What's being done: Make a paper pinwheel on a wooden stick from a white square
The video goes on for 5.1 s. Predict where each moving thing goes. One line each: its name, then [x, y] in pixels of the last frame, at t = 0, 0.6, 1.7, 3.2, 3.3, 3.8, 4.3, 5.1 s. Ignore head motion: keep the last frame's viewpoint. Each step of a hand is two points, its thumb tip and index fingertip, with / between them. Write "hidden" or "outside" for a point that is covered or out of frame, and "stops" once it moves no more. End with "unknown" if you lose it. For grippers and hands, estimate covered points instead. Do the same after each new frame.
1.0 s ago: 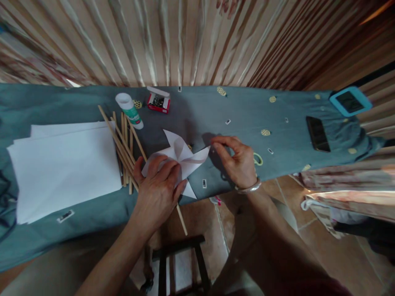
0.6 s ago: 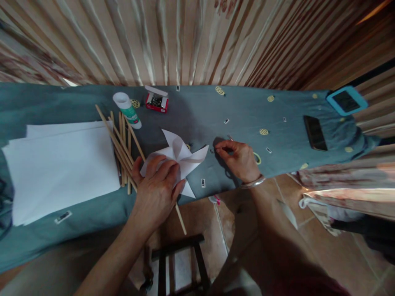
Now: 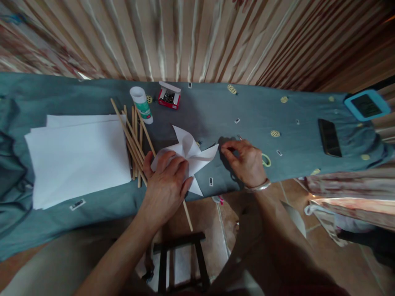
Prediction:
wooden stick: [187, 212] [187, 212] [187, 212] [187, 212] [187, 212] [187, 212] [187, 212] [187, 229]
small metal thumbtack: [220, 149] [187, 159] [185, 161] [185, 160] [185, 160] [186, 160] [185, 159] hidden
left hand: [191, 176]/[190, 167] [189, 176]/[189, 165] [189, 177]/[191, 170] [190, 178]/[189, 168] [190, 178]/[190, 168] [180, 170]/[180, 159] [176, 161]/[171, 145] [195, 207]/[192, 195]
right hand: [225, 149]/[221, 150] [191, 159]/[187, 162] [187, 160]/[188, 159] [189, 160]/[189, 159] [189, 161]/[190, 159] [189, 160]/[190, 160] [189, 161]/[188, 161] [187, 160]/[186, 162]

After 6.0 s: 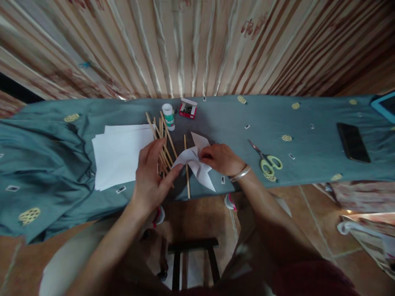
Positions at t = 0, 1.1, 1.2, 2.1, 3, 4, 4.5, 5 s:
white paper pinwheel: [197, 160] [201, 158] [201, 157] [208, 148] [208, 146] [210, 147] [211, 145] [216, 147]
left hand: [180, 163]/[171, 141] [193, 156]/[200, 154] [194, 156]/[202, 153] [206, 153]/[206, 145] [205, 149]/[203, 141] [206, 151]/[204, 143] [206, 150]/[204, 142] [209, 151]/[209, 142]
right hand: [202, 159]/[201, 162] [204, 158]/[201, 161] [205, 157]/[201, 159] [208, 152]/[206, 153] [212, 149]/[209, 150] [211, 148]/[208, 150] [212, 146]/[212, 146] [213, 151]/[230, 119]

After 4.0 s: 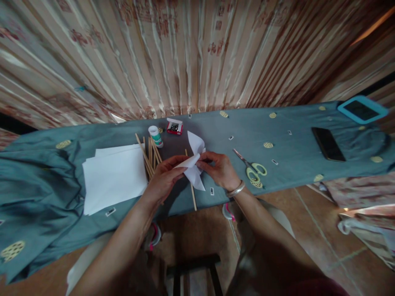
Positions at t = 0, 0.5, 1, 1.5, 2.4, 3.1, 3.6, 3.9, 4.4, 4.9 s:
white paper pinwheel: [195, 162] [196, 160] [200, 162] [205, 166] [222, 155] [239, 148] [233, 150] [231, 152] [207, 166] [202, 167]
wooden stick: [191, 184] [191, 184] [191, 184] [191, 184] [191, 179] [184, 187] [177, 197] [173, 203] hidden hidden
small metal thumbtack: hidden hidden hidden hidden [224, 157] hidden hidden hidden [209, 170] [204, 169]
left hand: [190, 167]/[189, 159] [190, 166]/[189, 158] [192, 167]/[193, 158] [194, 169]/[197, 158] [190, 160]/[187, 152] [200, 161]/[195, 159] [194, 162]/[194, 165] [194, 161]/[193, 175] [204, 168]/[203, 171] [203, 174]/[201, 176]
right hand: [197, 163]/[195, 164] [198, 161]/[198, 160] [199, 165]/[211, 135] [206, 168]/[207, 144] [224, 159]/[225, 151] [237, 156]/[234, 150] [228, 157]/[228, 149] [227, 158]/[226, 150] [208, 172]/[209, 165] [204, 171]/[207, 164]

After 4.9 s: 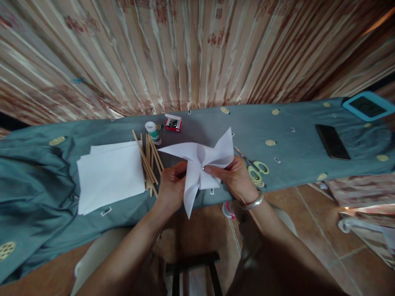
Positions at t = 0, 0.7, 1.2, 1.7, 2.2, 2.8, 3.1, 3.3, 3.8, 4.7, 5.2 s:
white paper pinwheel: [201, 165] [201, 165] [201, 167] [201, 203] [200, 206] [199, 206] [200, 206] [201, 206] [198, 192] [199, 179] [200, 179]
left hand: [202, 173]/[200, 175] [201, 172]/[201, 175] [198, 172]/[202, 177] [202, 184]/[208, 183] [203, 188]/[209, 184] [203, 189]/[210, 184] [206, 190]/[210, 183] [206, 191]/[210, 184] [199, 186]/[207, 185] [200, 183]/[201, 188] [199, 184]/[200, 189]
right hand: [204, 170]/[207, 162] [204, 170]/[207, 162] [205, 171]/[207, 169] [216, 193]/[209, 186] [221, 195]/[205, 188] [219, 197]/[205, 188] [219, 196]/[206, 188] [219, 197]/[207, 190] [210, 187]/[204, 183] [201, 178]/[202, 180] [202, 178]/[204, 181]

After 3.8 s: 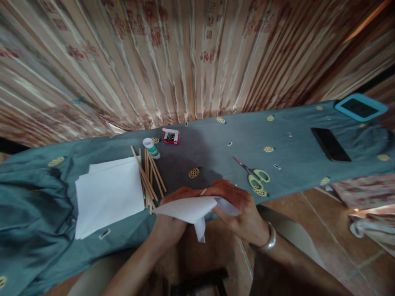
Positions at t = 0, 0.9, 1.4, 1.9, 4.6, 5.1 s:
white paper pinwheel: [199, 210] [199, 194] [200, 193] [194, 205] [201, 222] [201, 226]
wooden stick: [203, 192] hidden hidden [196, 186] [202, 194] [202, 196]
left hand: [200, 203]/[208, 200] [200, 198]/[202, 203] [200, 199]/[201, 204] [193, 194]/[198, 190] [202, 200]/[204, 196] unknown
right hand: [210, 203]/[204, 199] [201, 192]/[203, 193] [202, 192]/[204, 195] [207, 200]/[203, 198] [212, 218]/[204, 210] [211, 221]/[206, 214]

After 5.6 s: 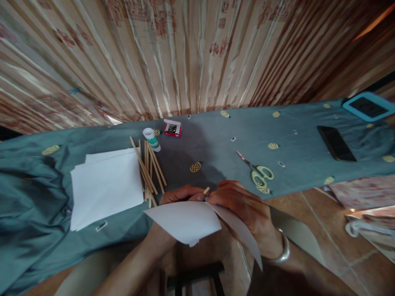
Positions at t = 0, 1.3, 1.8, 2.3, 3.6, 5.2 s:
left hand: [203, 198]/[207, 197] [205, 206]/[212, 198] [205, 204]/[209, 197] unknown

